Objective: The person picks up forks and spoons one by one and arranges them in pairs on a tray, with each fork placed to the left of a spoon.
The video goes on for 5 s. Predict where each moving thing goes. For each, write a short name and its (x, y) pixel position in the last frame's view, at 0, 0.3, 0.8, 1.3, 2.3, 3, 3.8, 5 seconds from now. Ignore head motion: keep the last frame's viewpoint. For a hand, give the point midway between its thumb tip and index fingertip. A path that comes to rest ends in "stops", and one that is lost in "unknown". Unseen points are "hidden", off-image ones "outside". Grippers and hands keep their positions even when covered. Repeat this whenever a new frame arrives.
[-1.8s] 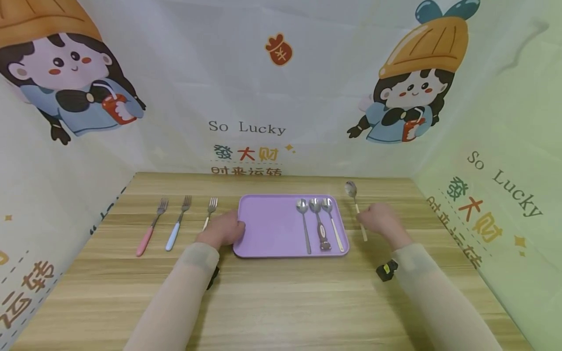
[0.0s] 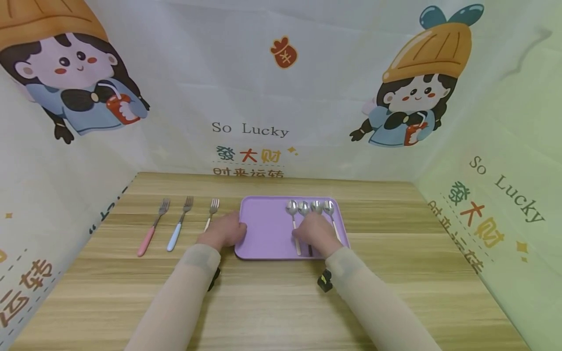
fork with white handle: (210, 220) (210, 220) (210, 220) (210, 220) hidden (208, 225) (211, 225) (227, 212)
left hand: (238, 215) (238, 216) (237, 215) (237, 215) (222, 210) (203, 227) (208, 231) (226, 216)
right hand: (292, 232) (290, 234) (290, 231) (309, 215) (332, 220) stops

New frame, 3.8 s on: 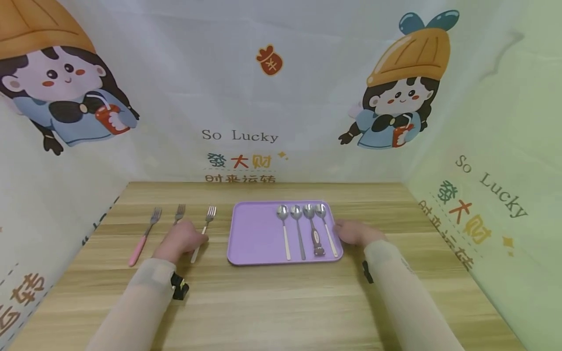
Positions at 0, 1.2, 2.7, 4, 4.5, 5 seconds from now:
fork with white handle: (204, 232) (220, 218) (267, 231) stops
left hand: (201, 238) (219, 223) (262, 237) (263, 235) (244, 219) (208, 212)

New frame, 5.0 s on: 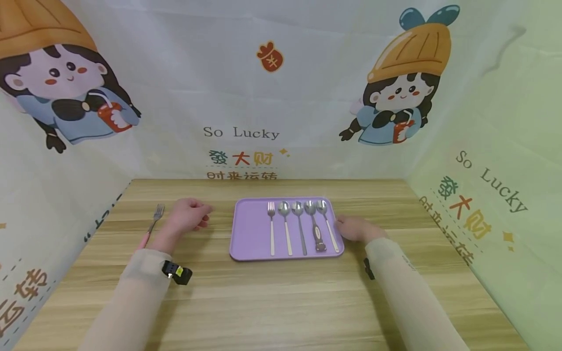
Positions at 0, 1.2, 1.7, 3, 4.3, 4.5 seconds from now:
fork with blue handle: hidden (175, 228) (176, 229) (199, 220) (248, 226) (251, 229)
left hand: (210, 209) (173, 234) (176, 234) (199, 225) (242, 228) (245, 232)

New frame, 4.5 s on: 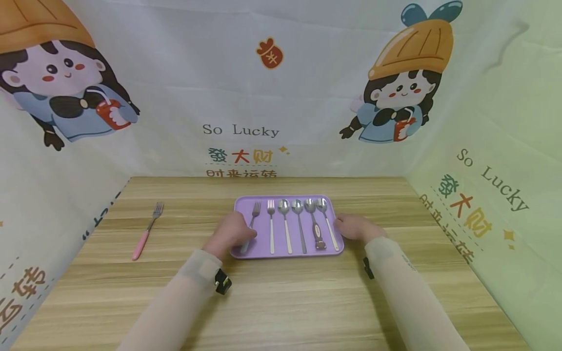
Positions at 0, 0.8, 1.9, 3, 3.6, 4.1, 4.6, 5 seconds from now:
left hand: (245, 230) (254, 231) (224, 218) (156, 227) (151, 240) (150, 238) (151, 237) (155, 238)

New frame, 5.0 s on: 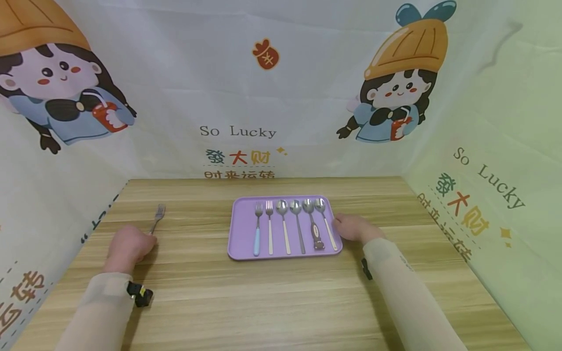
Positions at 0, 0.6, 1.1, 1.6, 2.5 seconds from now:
fork with pink handle: (152, 233) (176, 225) (210, 219) (231, 227) (241, 230)
left hand: (153, 240) (176, 230) (207, 222) (227, 228) (239, 235)

